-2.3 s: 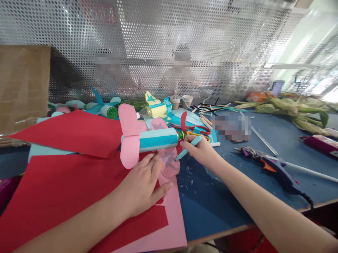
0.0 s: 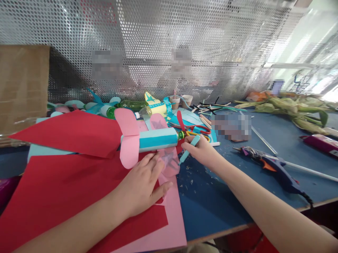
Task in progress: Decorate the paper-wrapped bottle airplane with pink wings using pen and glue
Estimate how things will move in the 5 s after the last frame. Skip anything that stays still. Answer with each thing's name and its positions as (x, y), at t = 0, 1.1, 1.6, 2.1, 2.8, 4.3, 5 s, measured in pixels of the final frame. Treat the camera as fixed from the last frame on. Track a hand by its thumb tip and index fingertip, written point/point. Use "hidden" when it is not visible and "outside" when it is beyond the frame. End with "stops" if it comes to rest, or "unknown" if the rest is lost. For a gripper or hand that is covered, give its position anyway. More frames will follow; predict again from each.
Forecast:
left hand: (169, 185)/(166, 162) (169, 181)/(173, 170) (168, 182)/(173, 170) (168, 182)/(172, 170) (170, 184)/(168, 162) stops

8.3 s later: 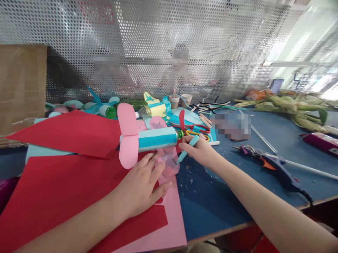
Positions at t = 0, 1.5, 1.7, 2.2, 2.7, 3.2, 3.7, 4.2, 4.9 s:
right hand: (179, 144)/(187, 150) (174, 149)/(182, 152) (175, 150)/(183, 152) (177, 150)/(183, 152) (178, 150)/(184, 151) (178, 151)/(184, 152) (178, 151)/(184, 152) (178, 151)/(185, 152) (176, 153)/(182, 154)

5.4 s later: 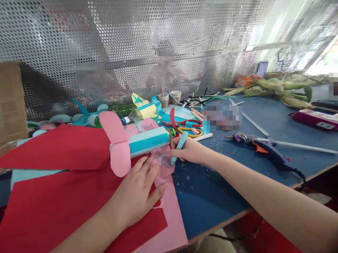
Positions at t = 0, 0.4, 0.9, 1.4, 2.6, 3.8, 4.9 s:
right hand: (168, 154)/(176, 154) (167, 152)/(175, 154) (166, 153)/(174, 155) (162, 158)/(171, 157) (165, 155)/(172, 156) (164, 147)/(173, 149) (167, 140)/(175, 147)

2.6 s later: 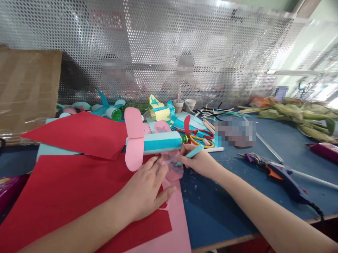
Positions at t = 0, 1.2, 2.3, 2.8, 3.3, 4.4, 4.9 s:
blue bottle airplane with pink wings: (157, 143) (157, 143) (158, 144) (157, 143) hidden (173, 141) (172, 140)
light blue pen: (190, 156) (189, 152) (191, 150) (203, 141) (198, 144) (191, 158) (179, 166)
left hand: (176, 188)/(170, 167) (175, 188)/(169, 167) (175, 188)/(168, 167) (152, 157)/(154, 147) unknown
right hand: (176, 157)/(183, 160) (177, 150)/(185, 153) (181, 144)/(188, 152) (195, 131)/(189, 133) (187, 138)/(185, 139) (180, 152)/(180, 151) (171, 163)/(169, 162)

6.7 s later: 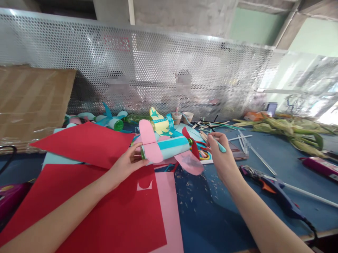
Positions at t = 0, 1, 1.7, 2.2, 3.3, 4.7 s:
blue bottle airplane with pink wings: (168, 149) (168, 147) (172, 156) stops
light blue pen: (217, 144) (220, 144) (181, 172) (180, 172) (177, 173) (186, 169)
left hand: (151, 159)/(147, 142) (151, 158)/(147, 142) (154, 180)/(156, 153) (156, 170)/(156, 153) stops
right hand: (209, 135)/(209, 137) (210, 134)/(210, 137) (174, 167)/(178, 171) (174, 167)/(178, 173) (171, 169)/(176, 174) (180, 164)/(187, 171)

